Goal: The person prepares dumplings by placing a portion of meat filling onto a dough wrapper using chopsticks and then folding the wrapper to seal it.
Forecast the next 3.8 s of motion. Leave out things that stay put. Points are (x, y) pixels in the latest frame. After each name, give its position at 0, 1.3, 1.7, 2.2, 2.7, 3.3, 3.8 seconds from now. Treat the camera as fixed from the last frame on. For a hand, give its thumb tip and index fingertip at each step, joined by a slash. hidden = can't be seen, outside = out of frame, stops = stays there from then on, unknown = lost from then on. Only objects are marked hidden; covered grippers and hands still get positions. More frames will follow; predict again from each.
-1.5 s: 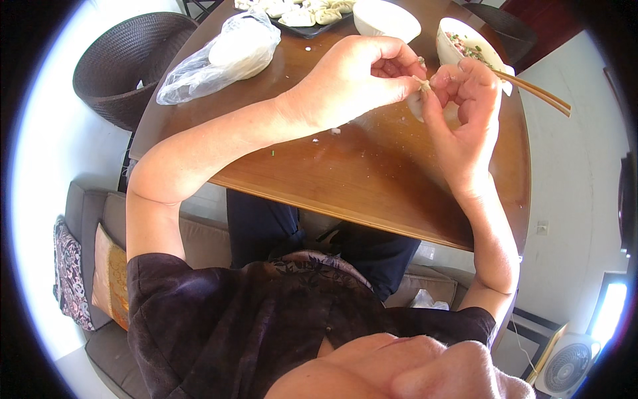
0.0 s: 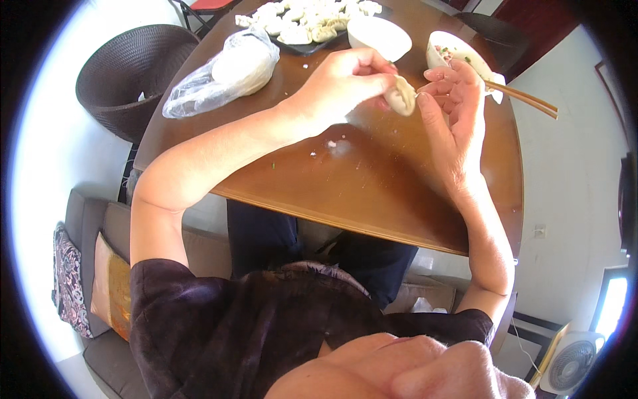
folded dumpling: (401, 96) (400, 104) (404, 98) (389, 71) outside outside outside
left hand: (396, 82)/(396, 82) (398, 99)/(402, 90) (402, 102)/(408, 98) (388, 70)/(396, 69) (296, 5)/(290, 4) (304, 9)/(291, 11) (325, 5)/(318, 3)
right hand: (422, 97)/(441, 66) (409, 100)/(429, 65) (421, 96)/(434, 62) (450, 92)/(462, 54) (444, 94)/(437, 67) (439, 96)/(431, 75) (439, 97)/(430, 75)

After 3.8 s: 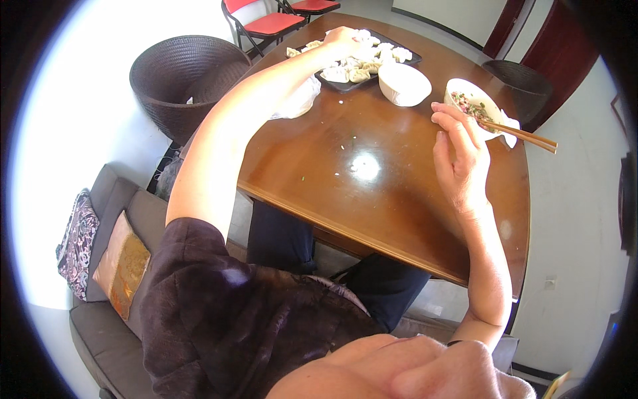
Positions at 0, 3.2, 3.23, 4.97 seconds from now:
round dough wrapper: hidden (325, 79) (326, 85) (391, 142)
left hand: (364, 50)/(359, 47) (327, 65)/(327, 58) (332, 68)/(334, 63) (397, 146)/(409, 147)
right hand: (445, 135)/(437, 116) (421, 152)/(413, 143) (418, 150)/(410, 140) (503, 137)/(500, 159)

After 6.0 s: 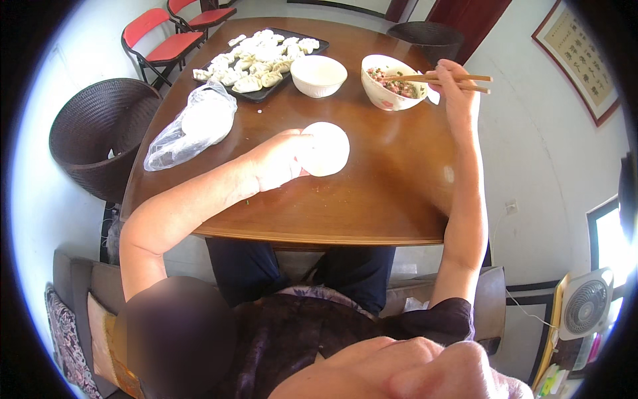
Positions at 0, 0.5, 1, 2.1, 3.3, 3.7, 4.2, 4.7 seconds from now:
pair of wooden chopsticks: (439, 81) (430, 81) (443, 85) (447, 84) (453, 86) (441, 85) (445, 81) (437, 85)
patterned bowl of meat filling: (393, 83) (397, 82) (408, 85) (409, 85) (411, 94) (402, 91) stops
right hand: (440, 67)/(437, 61) (429, 70)/(424, 68) (443, 75)/(439, 73) (443, 76)/(437, 74) (455, 73)/(450, 73) (448, 74)/(443, 72) (464, 69)/(456, 67) (445, 72)/(439, 70)

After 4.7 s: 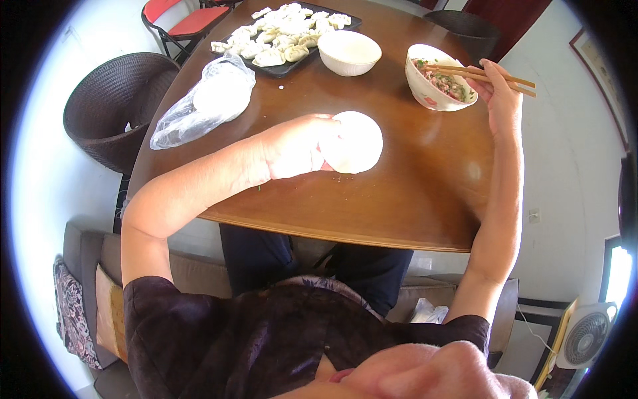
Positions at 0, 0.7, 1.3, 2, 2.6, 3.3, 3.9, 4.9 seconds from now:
round dough wrapper: (352, 142) (348, 124) (360, 130) (355, 125) (356, 124) (355, 119) (339, 134) (359, 121)
pair of wooden chopsticks: (480, 76) (490, 70) (449, 95) (452, 86) (493, 79) (485, 88) stops
portion of meat filling: hidden (432, 44) (358, 124) (349, 123) (350, 124) (350, 116) (335, 131) (357, 116)
left hand: (344, 128)/(361, 131) (334, 107)/(360, 115) (332, 114)/(363, 126) (323, 109)/(344, 120) (338, 132)/(330, 131) (341, 96)/(368, 94) (325, 94)/(350, 69) (334, 109)/(345, 96)
right hand: (487, 64)/(479, 61) (514, 70)/(505, 67) (475, 71)/(457, 70) (492, 66)/(470, 62) (508, 69)/(501, 65) (411, 68)/(363, 106) (390, 84)/(327, 105) (398, 82)/(342, 91)

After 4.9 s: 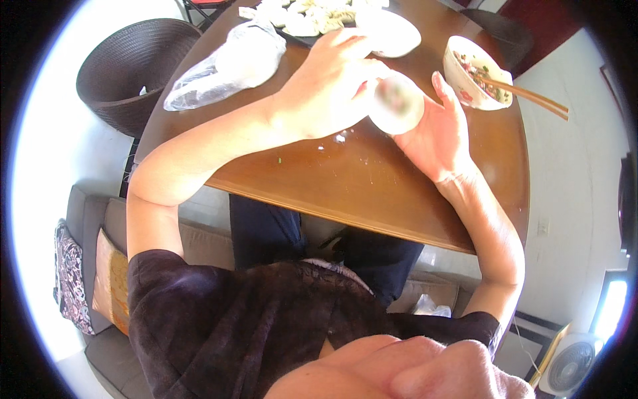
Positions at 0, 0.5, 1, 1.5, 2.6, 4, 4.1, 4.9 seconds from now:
round dough wrapper: (395, 103) (396, 100) (389, 104) (401, 88) (405, 94) (401, 101) (401, 103) (399, 105)
portion of meat filling: (393, 98) (394, 97) (389, 101) (399, 85) (402, 91) (398, 93) (398, 92) (398, 101)
left hand: (370, 86)/(384, 75) (380, 81)/(385, 68) (397, 31)/(385, 26) (393, 24)/(391, 22) (389, 96)/(390, 64) (405, 152)/(417, 109) (406, 150)/(418, 106) (411, 110)/(412, 71)
right hand: (439, 70)/(380, 70) (437, 74)/(384, 75) (425, 71)/(373, 79) (451, 64)/(389, 60) (456, 66)/(391, 63) (453, 66)/(388, 65) stops

